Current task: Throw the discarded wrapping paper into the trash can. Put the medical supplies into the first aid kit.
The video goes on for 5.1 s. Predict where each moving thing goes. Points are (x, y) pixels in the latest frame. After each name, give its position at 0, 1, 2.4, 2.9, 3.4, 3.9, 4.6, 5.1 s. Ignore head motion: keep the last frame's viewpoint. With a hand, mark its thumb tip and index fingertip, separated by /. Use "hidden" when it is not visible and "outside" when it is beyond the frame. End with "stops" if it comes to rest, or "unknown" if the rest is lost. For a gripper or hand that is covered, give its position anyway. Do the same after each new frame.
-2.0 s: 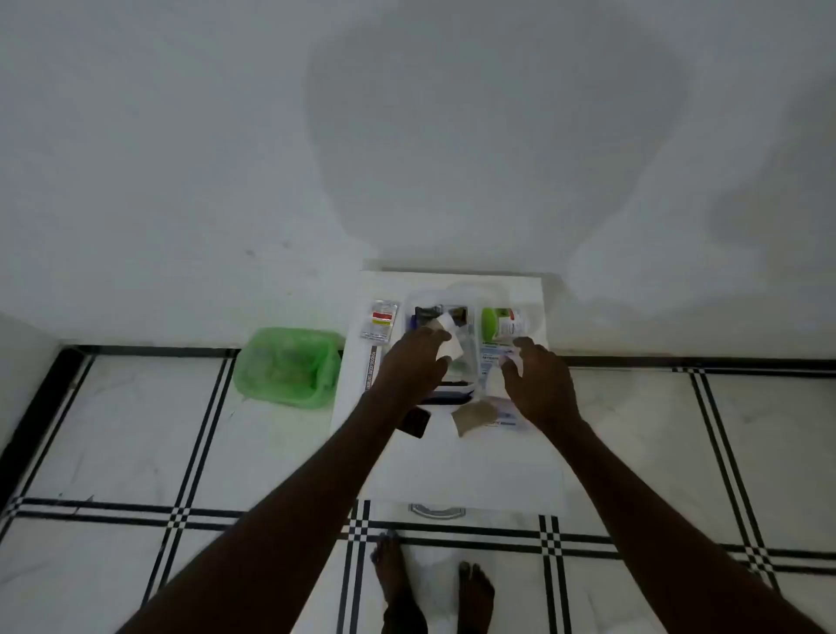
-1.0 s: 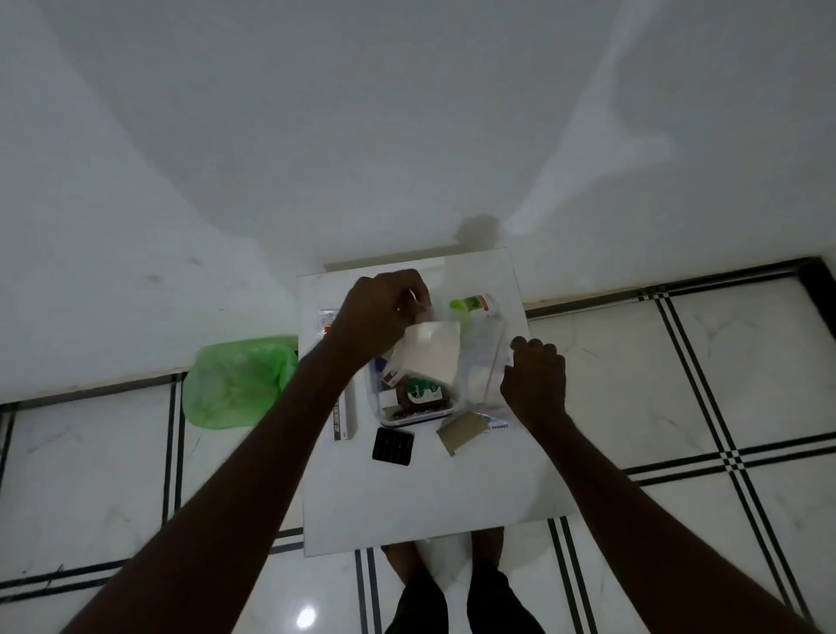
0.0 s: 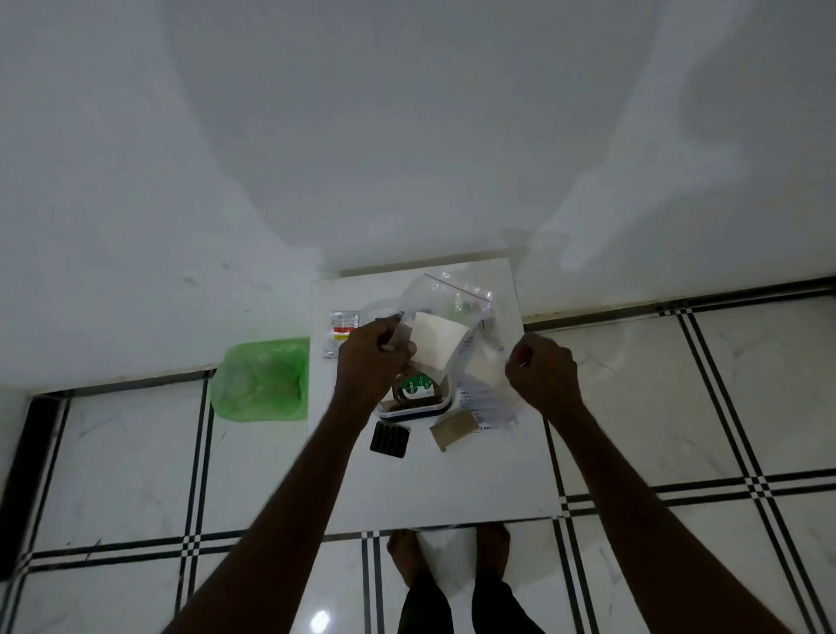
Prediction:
white wrapping paper with clear plastic: (439, 340) (222, 400) (279, 386) stops
small white wrapping paper: (486, 366) (249, 386) (290, 372) stops
tan bandage roll: (453, 429) (453, 429) (453, 429) (453, 429) (422, 396) (392, 365) (399, 371) (398, 375)
black pill blister pack: (389, 439) (389, 439) (389, 439) (389, 439) (392, 437) (391, 446) (385, 316) (384, 320)
left hand: (408, 346)/(406, 329) (170, 426)/(167, 423) (265, 337)/(292, 332) (407, 379)/(416, 377) (392, 454)/(381, 435) (383, 446)/(372, 443) (368, 322)/(371, 310) (385, 353)/(386, 341)
right hand: (517, 364)/(519, 366) (216, 388)/(221, 388) (310, 317)/(305, 319) (466, 398)/(474, 378) (443, 423)/(480, 400) (383, 379)/(402, 355) (400, 395)/(397, 361) (404, 398)/(396, 366)

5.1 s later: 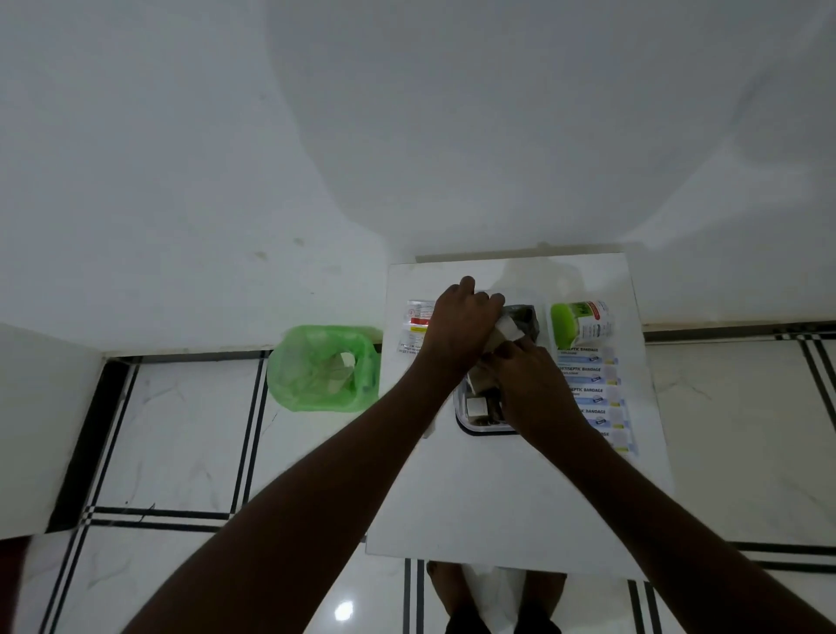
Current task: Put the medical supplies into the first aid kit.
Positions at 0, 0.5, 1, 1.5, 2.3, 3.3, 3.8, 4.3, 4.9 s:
white bottle with green cap: (580, 323) (580, 323) (571, 326) (538, 293) (489, 338) (489, 333) (491, 332) (478, 329) (478, 329)
long white ointment box: (430, 430) (426, 414) (422, 398) (419, 383) (397, 370) (532, 340) (524, 327) (528, 333) (533, 341)
silver medicine strip with red and yellow stripes: (417, 324) (417, 324) (417, 324) (417, 324) (417, 324) (417, 324) (417, 324) (420, 324) (491, 342)
blue and white antiseptic bandage sheet: (597, 395) (597, 395) (597, 395) (597, 395) (597, 395) (597, 395) (597, 395) (597, 395) (580, 403)
left hand: (475, 352)/(481, 338) (479, 329)/(476, 326) (438, 349)/(448, 340) (407, 386)/(415, 376) (408, 387)/(394, 374) (463, 355)/(469, 333) (457, 349)/(465, 324) (431, 356)/(403, 325) (490, 360)/(479, 337)
right hand: (496, 409)/(488, 369) (499, 402)/(492, 361) (588, 352)/(575, 297) (535, 322)/(547, 269) (479, 355)/(486, 302) (523, 334)/(543, 291) (525, 346)/(539, 302) (464, 334)/(477, 299) (589, 376)/(628, 362)

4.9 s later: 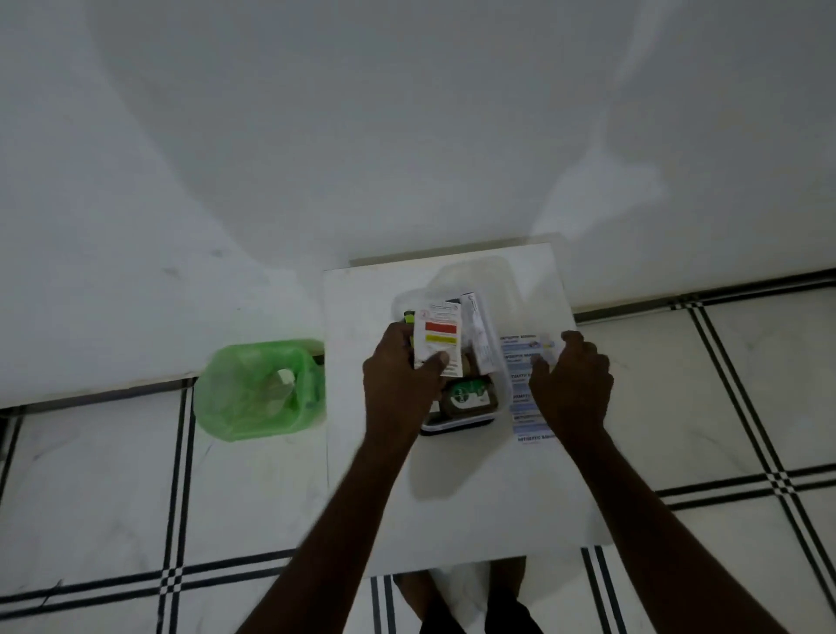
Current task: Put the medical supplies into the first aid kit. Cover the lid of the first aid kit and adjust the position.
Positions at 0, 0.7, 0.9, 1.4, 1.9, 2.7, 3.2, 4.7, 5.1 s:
silver medicine strip with red and yellow stripes: (439, 339) (465, 393) (457, 395) hidden hidden hidden hidden hidden hidden
blue and white antiseptic bandage sheet: (528, 387) (541, 358) (513, 311) (440, 364) (440, 364) hidden hidden hidden hidden
black lid with first aid label: hidden hidden hidden hidden (462, 420) (460, 332) (443, 343) stops
clear plastic first aid box: (451, 362) (451, 362) (451, 362) (451, 362) (436, 357) (431, 345) (443, 351) stops
left hand: (440, 357)/(426, 335) (435, 353)/(433, 344) (452, 313)/(456, 312) (416, 339)/(385, 323) (389, 365)/(389, 358) (380, 336)/(390, 334) (405, 338)/(398, 321) (424, 370)/(401, 367) (403, 284)/(400, 301)
right hand: (532, 361)/(564, 343) (550, 339)/(557, 339) (524, 292)/(530, 283) (523, 329)/(523, 338) (495, 371)/(501, 380) (419, 356)/(419, 346) (491, 328)/(495, 328) (479, 364)/(503, 363) (455, 262)/(470, 281)

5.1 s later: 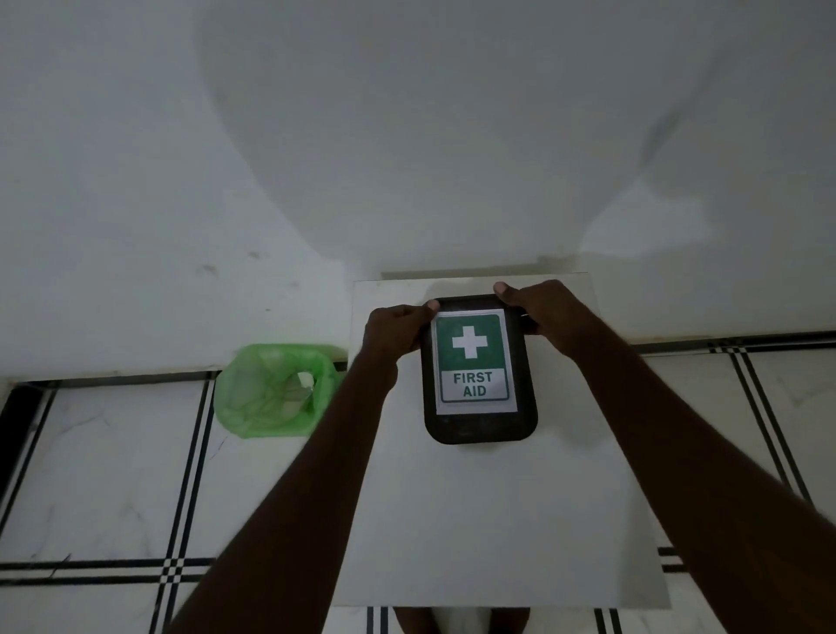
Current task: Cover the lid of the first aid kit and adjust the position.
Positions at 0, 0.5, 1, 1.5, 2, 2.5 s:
black lid with first aid label: (475, 367) (477, 373) (479, 380) (477, 384) (479, 386) (486, 355)
clear plastic first aid box: (475, 375) (477, 379) (479, 387) (478, 391) (479, 393) (486, 362)
left hand: (436, 305)/(430, 320) (439, 307)/(431, 323) (429, 364)/(424, 372) (434, 429)/(429, 421) (436, 426)/(425, 421) (441, 372)/(436, 371)
right hand: (491, 287)/(505, 307) (499, 297)/(508, 320) (510, 363)/(517, 369) (513, 417)/(528, 417) (520, 425)/(528, 432) (529, 372)/(534, 373)

